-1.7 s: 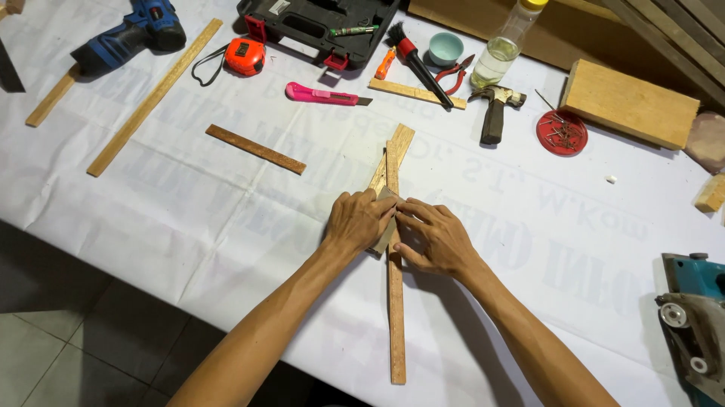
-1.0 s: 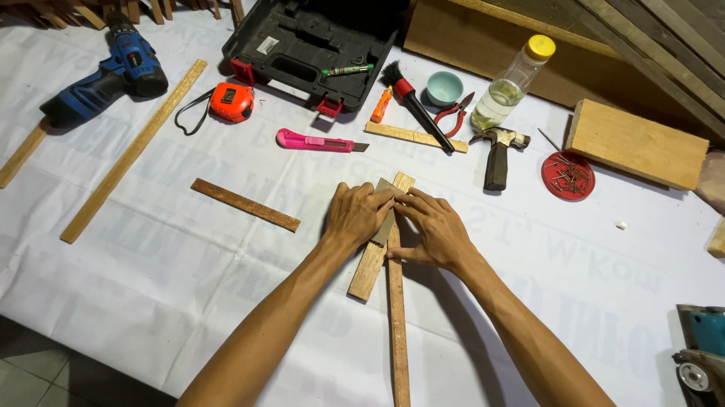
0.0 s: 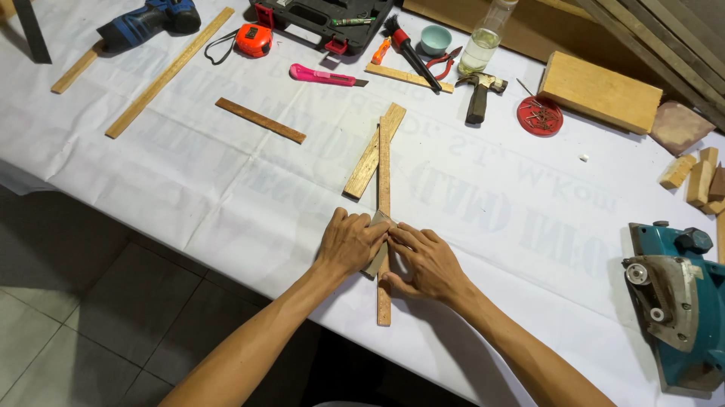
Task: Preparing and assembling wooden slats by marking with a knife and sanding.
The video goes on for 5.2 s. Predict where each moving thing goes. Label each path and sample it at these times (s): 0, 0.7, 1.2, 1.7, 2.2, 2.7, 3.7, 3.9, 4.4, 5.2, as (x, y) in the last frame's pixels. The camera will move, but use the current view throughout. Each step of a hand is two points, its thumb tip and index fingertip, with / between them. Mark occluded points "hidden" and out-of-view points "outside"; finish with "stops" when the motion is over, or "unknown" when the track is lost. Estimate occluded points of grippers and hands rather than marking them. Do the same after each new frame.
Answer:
grey-brown sandpaper pad: (377, 244) (377, 203) (370, 145) (365, 130) (440, 176) (465, 209) (474, 207) stops
long thin wooden slat: (384, 220) (384, 220) (384, 220) (384, 220) (384, 220) (384, 220) (384, 220) (394, 231) (415, 179) (380, 147)
left hand: (385, 237)/(386, 225) (382, 194)/(386, 182) (375, 130)/(377, 120) (359, 113)/(368, 106) (439, 156)/(436, 151) (465, 201)/(459, 199) (394, 194)/(407, 187) (390, 190)/(404, 183) (403, 156)/(401, 155) (333, 139)/(333, 149)
right hand: (384, 272)/(391, 237) (383, 216)/(390, 194) (374, 148)/(381, 132) (370, 143)/(377, 116) (433, 202)/(454, 148) (462, 236)/(480, 195) (422, 224)/(429, 211) (391, 223)/(406, 228) (423, 190)/(430, 195) (360, 119)/(371, 126)

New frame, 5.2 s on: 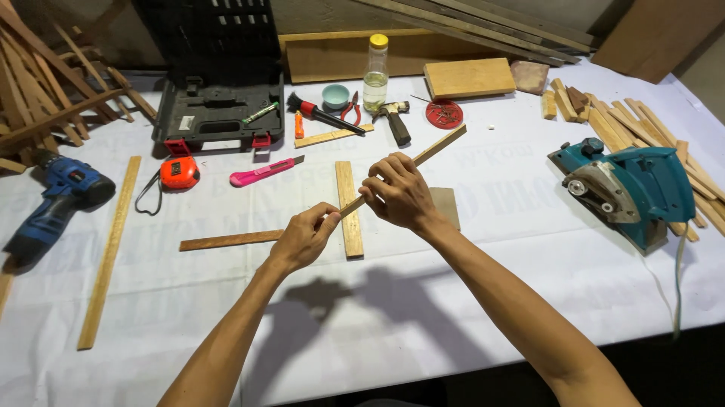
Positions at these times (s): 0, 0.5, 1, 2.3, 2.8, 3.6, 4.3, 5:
long thin wooden slat: (365, 199) (322, 207) (257, 246) (92, 237) (88, 237) (97, 234) (127, 237) (127, 237)
left hand: (339, 215)/(337, 222) (308, 230)/(302, 230) (249, 284)/(239, 290) (85, 250)/(73, 248) (84, 249)/(66, 240) (91, 260)/(87, 235) (177, 257)/(165, 258) (190, 246)/(189, 231)
right hand: (359, 188)/(369, 188) (330, 204)/(329, 192) (260, 248)/(248, 237) (98, 223)/(76, 209) (102, 224)/(81, 210) (129, 219)/(109, 211) (277, 224)/(275, 224) (264, 235)/(258, 228)

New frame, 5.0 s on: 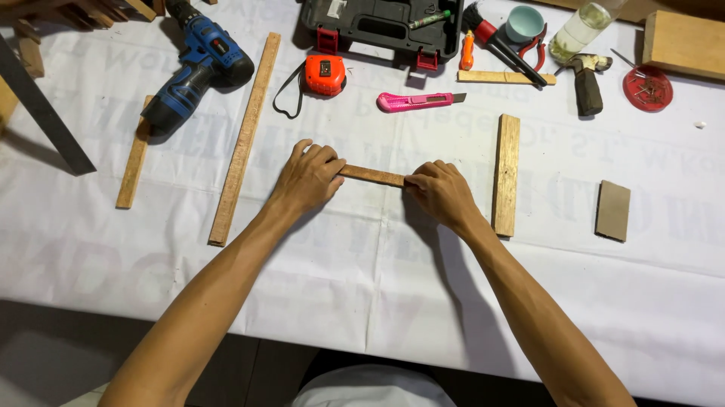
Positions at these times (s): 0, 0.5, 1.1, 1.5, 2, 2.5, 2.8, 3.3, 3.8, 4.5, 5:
short wooden slat with one dark face: (372, 175) (427, 123) (476, 144) (544, 135) (638, 179) (627, 138) (565, 150) (518, 184) (527, 188) stops
left hand: (340, 181)/(343, 164) (384, 129)/(381, 131) (473, 208)/(472, 205) (552, 198)/(548, 193) (666, 169)/(722, 160) (662, 153)/(685, 130) (574, 148)/(572, 137) (514, 176)/(509, 172) (510, 183)/(500, 188) (471, 157)/(472, 134) (444, 107)/(437, 88)
right hand: (412, 189)/(408, 179) (490, 129)/(486, 118) (541, 98)/(532, 80) (597, 133)/(592, 119) (689, 179)/(684, 165) (698, 173)/(714, 148) (628, 172)/(629, 154) (560, 197)/(556, 183) (556, 200)/(552, 184) (521, 147)/(518, 120) (472, 104)/(468, 85)

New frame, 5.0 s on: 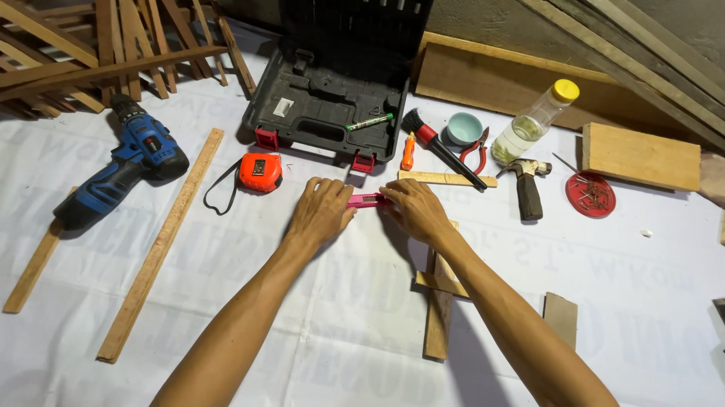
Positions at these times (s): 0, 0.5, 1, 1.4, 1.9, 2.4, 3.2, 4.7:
pink utility knife: (358, 200) (363, 198) (431, 244) (531, 317) (582, 344) (461, 313) (373, 314) (377, 314)
left hand: (355, 212)/(348, 194) (361, 210)/(354, 194) (433, 259)/(428, 247) (535, 335)/(543, 317) (585, 372)/(588, 353) (480, 332)/(476, 292) (403, 303)/(388, 307) (407, 298)/(393, 303)
right hand: (385, 209)/(381, 190) (389, 203)/(384, 187) (466, 241)/(460, 224) (570, 306)/(590, 264) (632, 325)/(607, 325) (499, 291)/(484, 293) (423, 291)/(426, 272) (422, 290)/(425, 273)

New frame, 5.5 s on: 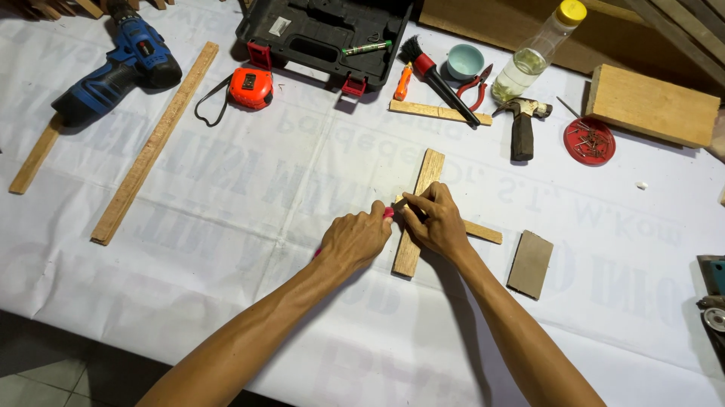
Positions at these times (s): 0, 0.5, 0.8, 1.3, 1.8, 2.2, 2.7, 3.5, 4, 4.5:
pink utility knife: (358, 231) (362, 230) (351, 240) (359, 232) (362, 223) (375, 231) (384, 220) hidden hidden (388, 220)
left hand: (387, 218)/(376, 222) (391, 214)/(380, 221) (382, 224)/(370, 230) (386, 218)/(375, 225) (383, 201)/(375, 211) (389, 218)/(383, 197) (392, 219)/(390, 192) (401, 221)/(392, 195) stops
right hand: (402, 211)/(406, 196) (399, 212)/(406, 203) (400, 214)/(405, 200) (399, 211)/(404, 198) (401, 211)/(405, 199) (407, 196)/(413, 191) stops

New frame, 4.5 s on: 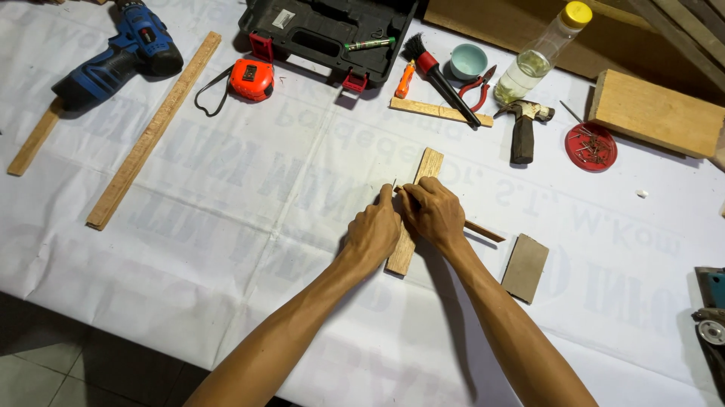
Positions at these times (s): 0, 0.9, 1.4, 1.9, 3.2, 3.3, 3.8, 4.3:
short wooden slat with one dark face: (451, 216) (452, 226) (447, 233) (444, 232) (473, 229) (471, 230) (424, 189) (369, 210)
pink utility knife: (379, 216) (369, 224) (362, 252) (343, 247) (339, 272) stops
left hand: (395, 213)/(386, 191) (381, 222)/(379, 200) (382, 242)/(379, 234) (370, 239)/(360, 223) (457, 241)/(452, 225) (457, 244)/(448, 229) (396, 210)/(395, 204) (363, 236)/(363, 232)
right hand: (401, 193)/(407, 189) (401, 206)/(404, 200) (408, 224)/(404, 204) (418, 230)/(420, 211) (493, 239)/(492, 229) (494, 237)/(491, 227) (441, 206)/(454, 174) (352, 197)/(375, 159)

